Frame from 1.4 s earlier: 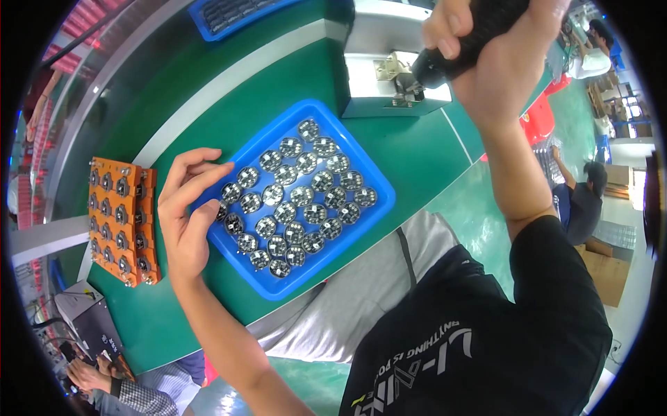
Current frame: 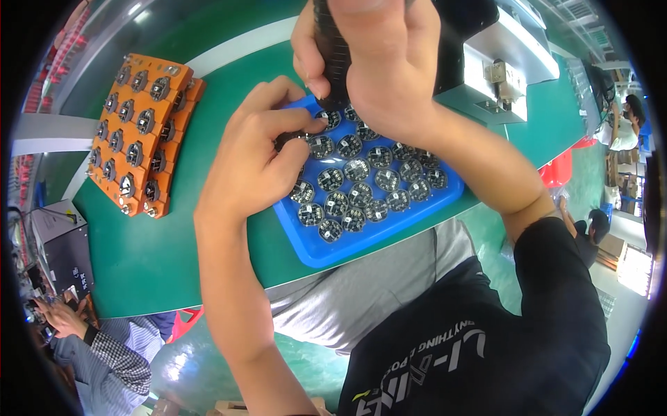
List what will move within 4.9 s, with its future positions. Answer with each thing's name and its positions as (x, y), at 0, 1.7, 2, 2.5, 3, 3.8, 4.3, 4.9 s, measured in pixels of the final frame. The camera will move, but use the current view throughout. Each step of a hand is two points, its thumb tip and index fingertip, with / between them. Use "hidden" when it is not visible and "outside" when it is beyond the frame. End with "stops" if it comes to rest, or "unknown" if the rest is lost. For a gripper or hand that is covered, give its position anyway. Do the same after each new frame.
black electric screwdriver: (336, 44) (492, 38) (373, 25) (358, 30) (350, 7) (581, 67) (564, 71) (490, 34)
left hand: (298, 141)/(313, 125) (283, 137)/(279, 124) (292, 132)/(292, 122) (297, 136)/(314, 124) (295, 134)/(309, 127) (290, 153)/(286, 129) (293, 145)/(292, 125) (286, 141)/(285, 130)
right hand: outside (606, 70)/outside outside outside (309, 11)/outside unknown

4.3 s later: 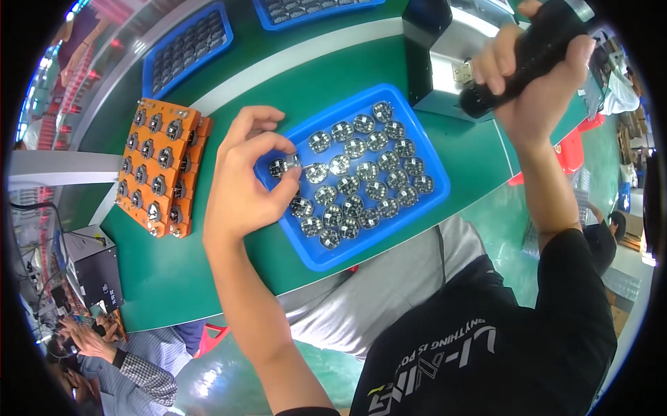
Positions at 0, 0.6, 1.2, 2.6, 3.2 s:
black electric screwdriver: (529, 54) (421, 45) (336, 58) (289, 61) (308, 46)
small round metal component: (292, 163) (297, 167) (292, 158) (278, 164) (281, 163)
left hand: (290, 170)/(287, 153) (284, 167)/(281, 158) (288, 168)/(296, 145) (279, 182)/(282, 168) (282, 179)/(283, 166)
right hand: (582, 48)/(579, 37) outside outside outside/(236, 16) (326, 20)/(279, 32)

